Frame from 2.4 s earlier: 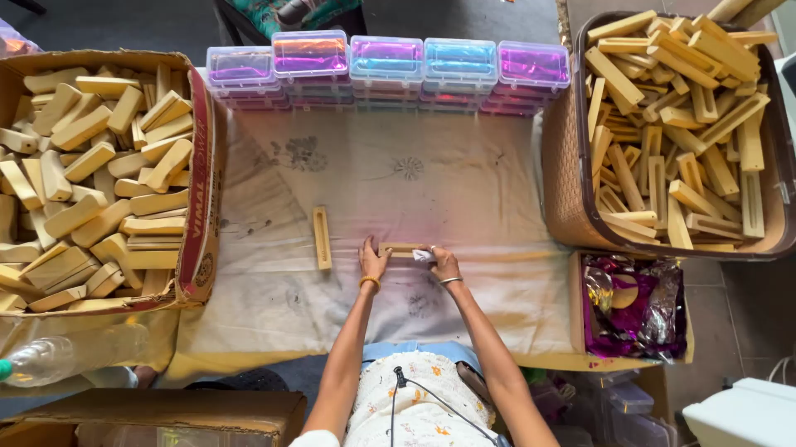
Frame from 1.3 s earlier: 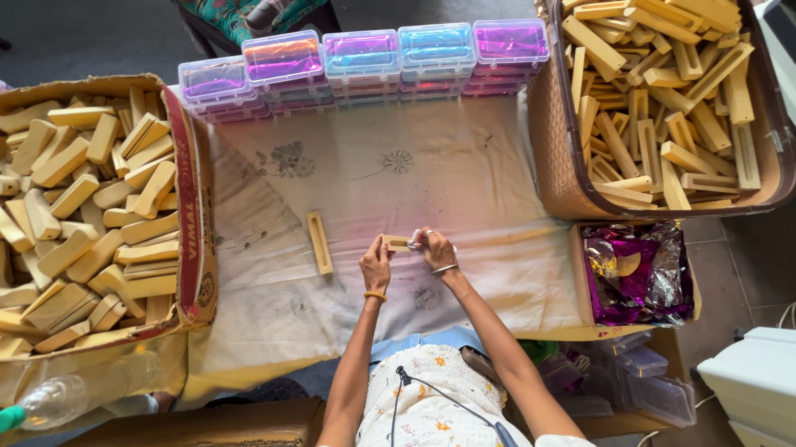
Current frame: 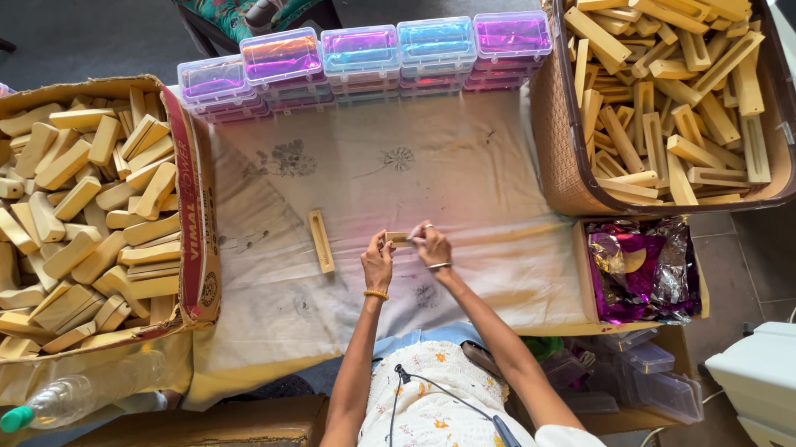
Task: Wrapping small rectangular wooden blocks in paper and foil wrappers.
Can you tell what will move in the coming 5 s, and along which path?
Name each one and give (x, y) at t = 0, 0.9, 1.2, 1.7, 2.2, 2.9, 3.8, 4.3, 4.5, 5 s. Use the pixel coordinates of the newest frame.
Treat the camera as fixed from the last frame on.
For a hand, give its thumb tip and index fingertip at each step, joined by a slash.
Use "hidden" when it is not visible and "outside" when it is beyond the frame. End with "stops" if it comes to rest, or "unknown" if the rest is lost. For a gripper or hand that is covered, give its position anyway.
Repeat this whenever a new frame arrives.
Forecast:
slotted wooden block: (409, 238) (408, 240) (409, 239) (431, 240) (423, 238) (423, 237) (411, 244) (420, 242) (412, 244) (408, 242)
small white paper wrapper: (418, 235) (407, 230) (425, 231) (402, 246) (420, 226) (445, 224) (418, 235) (410, 241) (429, 237) (422, 233)
left hand: (389, 240)/(385, 230) (384, 244)/(382, 233) (383, 243)/(385, 233) (391, 244)/(390, 238) (403, 251)/(398, 237) (398, 245)/(400, 238) (391, 248)/(383, 238) (388, 246)/(391, 246) (391, 253)/(387, 245) (383, 247)/(382, 241)
right hand: (414, 239)/(421, 233) (407, 239)/(404, 230) (432, 237)/(426, 226) (406, 249)/(404, 235) (420, 233)/(421, 224) (445, 224)/(444, 218) (417, 240)/(417, 232) (412, 248)/(411, 239) (431, 230)/(433, 222) (424, 240)/(424, 231)

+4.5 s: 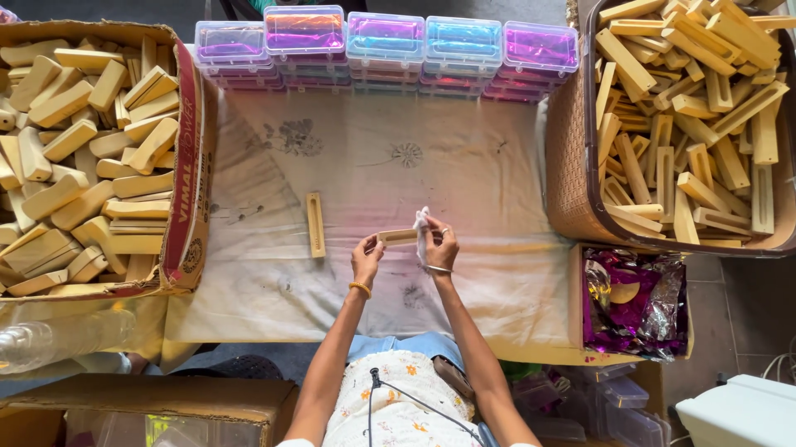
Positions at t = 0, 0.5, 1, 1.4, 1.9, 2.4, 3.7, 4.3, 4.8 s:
small white paper wrapper: (422, 231) (414, 226) (380, 223) (414, 227) (398, 229) (417, 232) (397, 218) (396, 225) (392, 229)
left hand: (380, 242)/(378, 234) (373, 236)/(373, 230) (381, 229)/(381, 237) (391, 240)/(384, 229) (385, 235)/(385, 225) (384, 233)/(386, 221) (385, 222)/(389, 216) (375, 220)/(391, 225) (366, 219)/(387, 230)
right hand: (424, 224)/(428, 216) (416, 234)/(417, 225) (382, 235)/(380, 224) (418, 229)/(420, 220) (406, 227)/(407, 218) (425, 236)/(424, 223) (396, 230)/(394, 211) (388, 241)/(387, 221) (377, 248)/(383, 224)

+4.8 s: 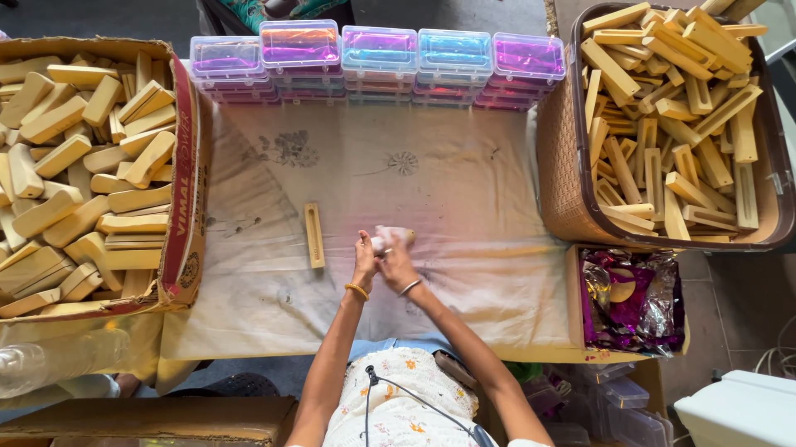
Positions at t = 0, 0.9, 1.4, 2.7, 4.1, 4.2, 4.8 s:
slotted wooden block: (393, 238) (412, 237) (398, 242) (404, 237) (408, 248) (411, 247) (415, 253)
small white paper wrapper: (389, 237) (387, 233) (394, 231) (425, 222) (423, 219) (424, 222) (427, 234)
left hand: (363, 228)/(384, 239) (368, 223)/(381, 226) (371, 225)/(387, 230) (382, 228)/(382, 212) (417, 258)/(403, 254) (416, 260)/(399, 255) (408, 259)/(413, 263)
right hand: (374, 257)/(380, 233) (377, 248)/(383, 223) (402, 230)/(401, 227) (428, 222)/(420, 221) (418, 226)/(415, 220) (425, 220)/(423, 220) (445, 219)/(429, 229)

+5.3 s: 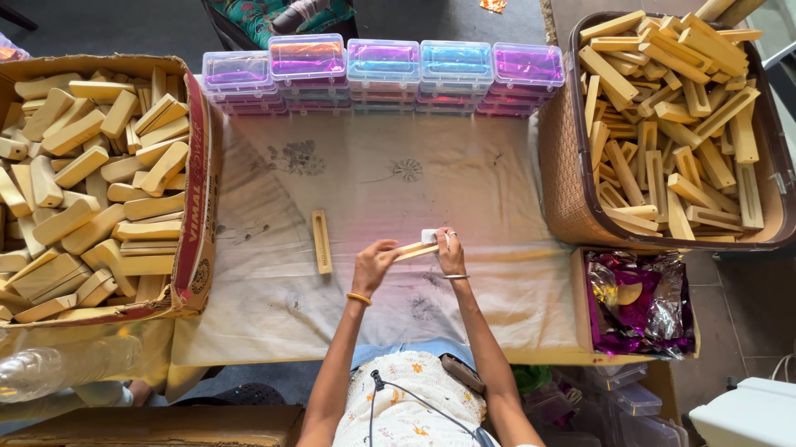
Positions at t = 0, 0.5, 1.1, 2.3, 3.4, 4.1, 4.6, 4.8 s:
slotted wooden block: (413, 251) (400, 250) (398, 255) (400, 254) (401, 254) (401, 254) (405, 255) (394, 257)
small white paper wrapper: (429, 236) (433, 230) (413, 253) (402, 257) (425, 253) (438, 229) (391, 250) (418, 243)
left hand: (400, 250)/(394, 241) (377, 247)/(384, 250) (381, 249)/(388, 254) (383, 246)/(388, 255) (378, 247)/(383, 253) (379, 254)/(382, 248) (367, 243)/(386, 258) (363, 244)/(385, 254)
right hand: (440, 229)/(437, 233) (433, 236)/(438, 227) (414, 255)/(407, 238) (408, 251)/(402, 248) (425, 250)/(427, 242) (441, 240)/(446, 237) (374, 273)/(383, 246) (394, 257)/(417, 236)

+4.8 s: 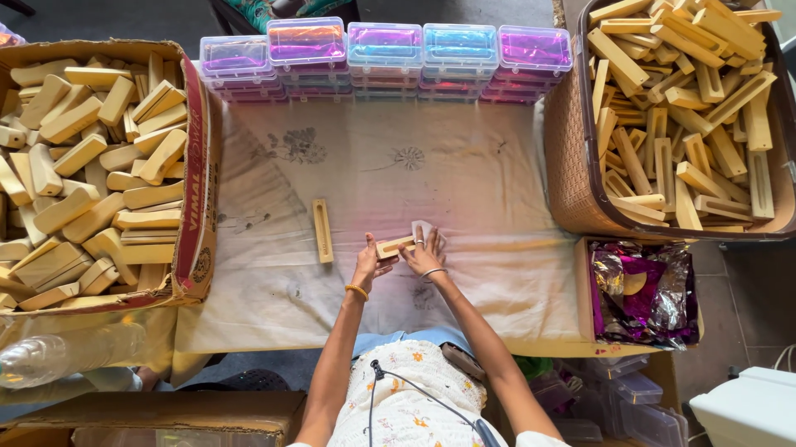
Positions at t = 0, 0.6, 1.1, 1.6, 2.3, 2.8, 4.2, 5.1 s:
slotted wooden block: (398, 246) (392, 248) (397, 248) (378, 239) (399, 248) (396, 230) (400, 237) (399, 249)
small white paper wrapper: (422, 231) (416, 232) (387, 238) (398, 241) (408, 232) (441, 221) (428, 212) (418, 222)
left hand: (367, 233)/(389, 243) (357, 235)/(384, 248) (361, 234)/(384, 248) (383, 237)/(385, 235) (410, 252)/(394, 250) (402, 250)/(394, 223) (397, 244)/(402, 240) (385, 238)/(398, 249)
right hand: (398, 246)/(421, 224) (399, 247)/(416, 223) (389, 254)/(387, 231) (403, 239)/(401, 243) (416, 227)/(412, 232) (465, 217)/(450, 221) (439, 216)/(431, 214) (413, 231)/(404, 220)

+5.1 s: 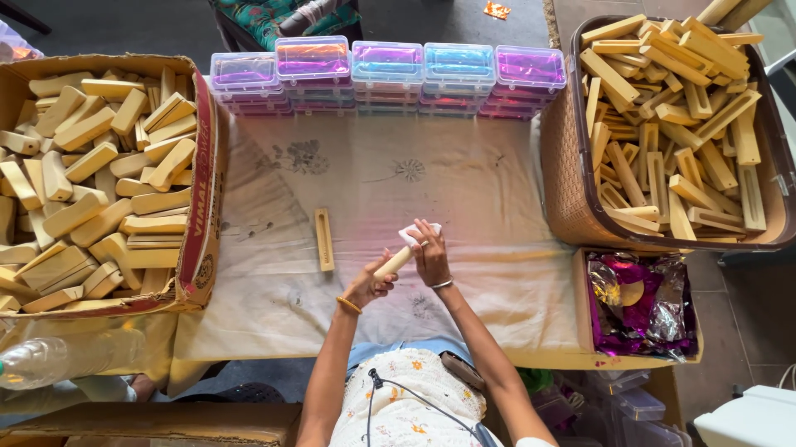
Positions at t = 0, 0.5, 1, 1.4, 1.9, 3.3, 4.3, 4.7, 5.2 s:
slotted wooden block: (398, 260) (409, 263) (405, 232) (408, 238) (431, 255) (436, 248) (436, 234) (396, 254) (387, 253)
small white paper wrapper: (417, 233) (418, 243) (418, 245) (415, 247) (441, 258) (433, 254) (415, 261) stops
left hand: (384, 249)/(397, 260) (403, 265)/(408, 269) (404, 252)/(402, 237) (408, 264)/(410, 240) (411, 290)/(426, 264) (418, 276)/(422, 264) (406, 262)/(412, 267) (382, 244)/(374, 237) (357, 240)/(368, 240)
right hand: (412, 242)/(403, 231) (422, 241)/(416, 239) (438, 233)/(411, 229) (429, 231)/(402, 231) (464, 229)/(438, 226) (459, 230)/(438, 235) (429, 231)/(423, 236) (404, 253)/(410, 245) (397, 265)/(408, 245)

